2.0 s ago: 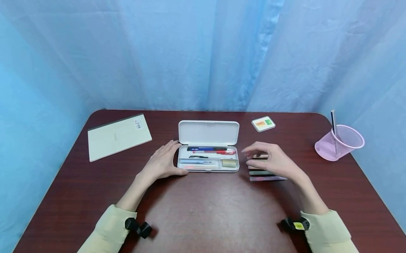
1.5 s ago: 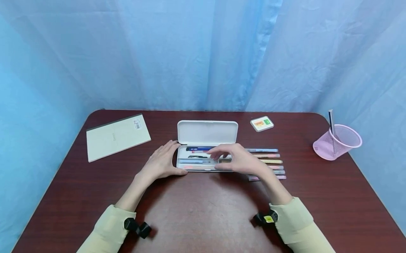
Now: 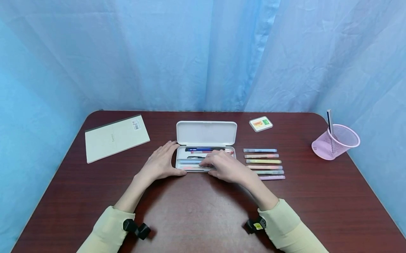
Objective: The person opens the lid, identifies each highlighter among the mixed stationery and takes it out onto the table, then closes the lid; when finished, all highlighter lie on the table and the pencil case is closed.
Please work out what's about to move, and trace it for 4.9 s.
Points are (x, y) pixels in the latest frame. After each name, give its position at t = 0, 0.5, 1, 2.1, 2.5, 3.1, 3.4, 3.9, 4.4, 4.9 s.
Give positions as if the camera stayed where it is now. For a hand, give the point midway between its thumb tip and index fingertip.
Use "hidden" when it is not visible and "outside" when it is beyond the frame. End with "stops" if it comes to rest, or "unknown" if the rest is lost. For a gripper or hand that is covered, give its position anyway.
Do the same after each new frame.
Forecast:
pink and cream highlighter: (197, 168) (196, 168) (196, 168) (197, 168) (201, 167) (241, 168) (255, 173) (270, 182) stops
right hand: (208, 168) (207, 168) (207, 168) (207, 168) (209, 167) (250, 169) (265, 172) (279, 181) stops

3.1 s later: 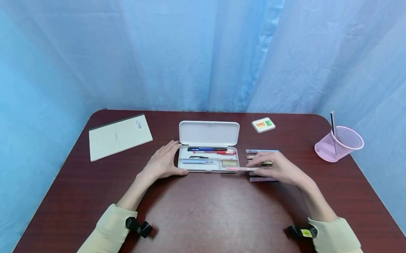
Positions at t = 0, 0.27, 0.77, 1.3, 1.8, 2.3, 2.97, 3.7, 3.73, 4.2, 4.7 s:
pink and cream highlighter: (243, 169) (257, 173) (272, 183) (271, 184) stops
right hand: (252, 169) (268, 173) (281, 182) stops

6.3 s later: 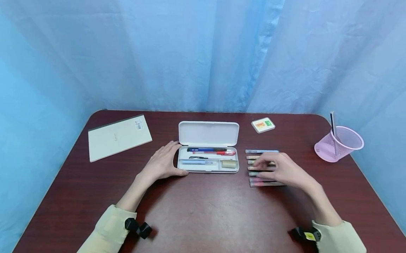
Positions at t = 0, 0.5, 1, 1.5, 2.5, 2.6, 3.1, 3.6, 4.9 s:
light blue highlighter: (197, 162) (197, 162) (197, 162) (197, 162) (199, 166) (199, 167) (200, 168) (200, 169) (270, 181)
right hand: (258, 171) (216, 162) (209, 163) (209, 166) (211, 167) (211, 168) (211, 169) (210, 167) (282, 181)

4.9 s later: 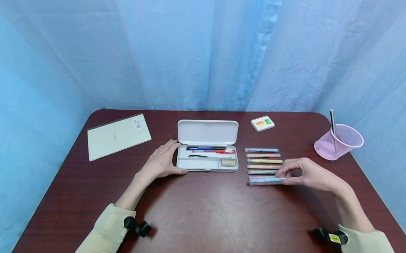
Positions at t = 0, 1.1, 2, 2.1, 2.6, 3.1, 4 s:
light blue highlighter: (270, 179) (271, 188) stops
right hand: (282, 179) (283, 186) (282, 186) (283, 186) (283, 185) (279, 180) (241, 129)

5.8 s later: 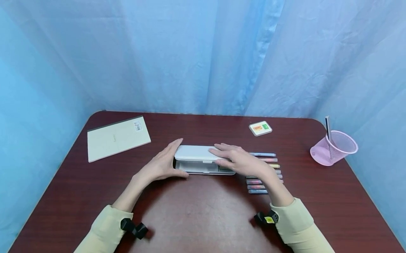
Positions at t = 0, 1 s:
left hand: (189, 156) (205, 160)

